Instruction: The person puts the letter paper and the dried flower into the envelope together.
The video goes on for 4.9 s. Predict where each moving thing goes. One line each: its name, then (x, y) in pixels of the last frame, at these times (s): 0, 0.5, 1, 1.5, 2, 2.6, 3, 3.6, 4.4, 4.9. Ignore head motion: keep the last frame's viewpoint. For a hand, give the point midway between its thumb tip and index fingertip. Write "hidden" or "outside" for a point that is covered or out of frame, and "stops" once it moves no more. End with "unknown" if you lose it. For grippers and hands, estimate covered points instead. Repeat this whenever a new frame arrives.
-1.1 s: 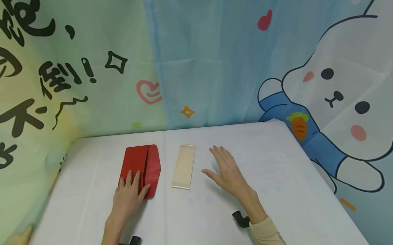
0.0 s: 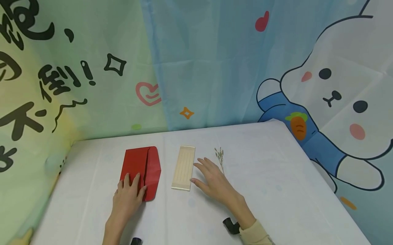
left hand: (152, 178) (152, 179) (152, 179) (151, 178) (151, 178) (152, 178) (151, 178) (155, 178) (157, 187) (157, 188)
right hand: (201, 171) (191, 174) (181, 177) (176, 178) (174, 178) (167, 179) (162, 181) (159, 184) stops

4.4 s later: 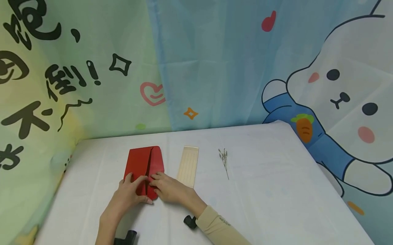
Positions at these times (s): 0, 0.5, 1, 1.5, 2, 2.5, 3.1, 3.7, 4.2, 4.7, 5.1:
folded cream letter paper: (188, 168) (188, 168) (188, 168) (188, 168) (188, 168) (184, 167) (181, 171) (179, 171) (177, 171) (176, 172) (175, 172)
right hand: (163, 184) (164, 185) (174, 177) (183, 171) (191, 167) (192, 165) (192, 170) (192, 167) (192, 164) (191, 166) (189, 166)

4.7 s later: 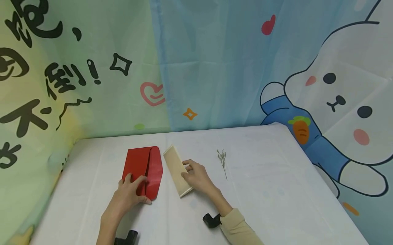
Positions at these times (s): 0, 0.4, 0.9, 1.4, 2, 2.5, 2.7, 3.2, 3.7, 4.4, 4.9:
folded cream letter paper: (177, 171) (175, 171) (169, 170) (162, 170) (158, 169) (154, 170) (154, 170) (153, 170) (152, 171) (151, 172) (149, 172)
right hand: (190, 167) (188, 167) (182, 167) (175, 168) (171, 169) (167, 169) (168, 168) (167, 167) (166, 167) (162, 170) (160, 171)

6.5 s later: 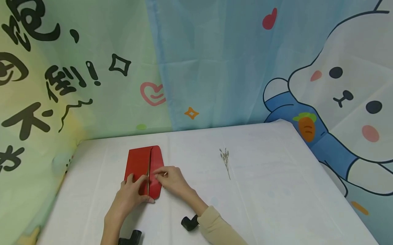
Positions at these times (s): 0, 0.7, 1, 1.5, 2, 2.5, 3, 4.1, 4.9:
right hand: (165, 173) (174, 171) (178, 170) (184, 166) (192, 161) (197, 158) (209, 155) (231, 159) (233, 161)

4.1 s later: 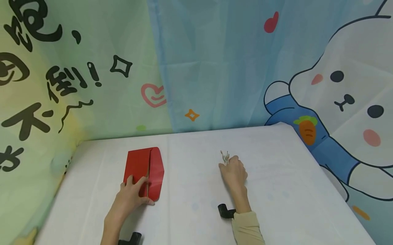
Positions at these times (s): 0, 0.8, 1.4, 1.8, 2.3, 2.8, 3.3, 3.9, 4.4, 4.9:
dried flower sprig: (226, 161) (223, 161) (213, 162) (200, 165) (185, 167) (174, 170) (165, 173) (154, 174) (150, 174) (147, 175)
right hand: (232, 162) (234, 163) (222, 162) (209, 166) (195, 168) (184, 172) (175, 173) (165, 175) (162, 175) (158, 174)

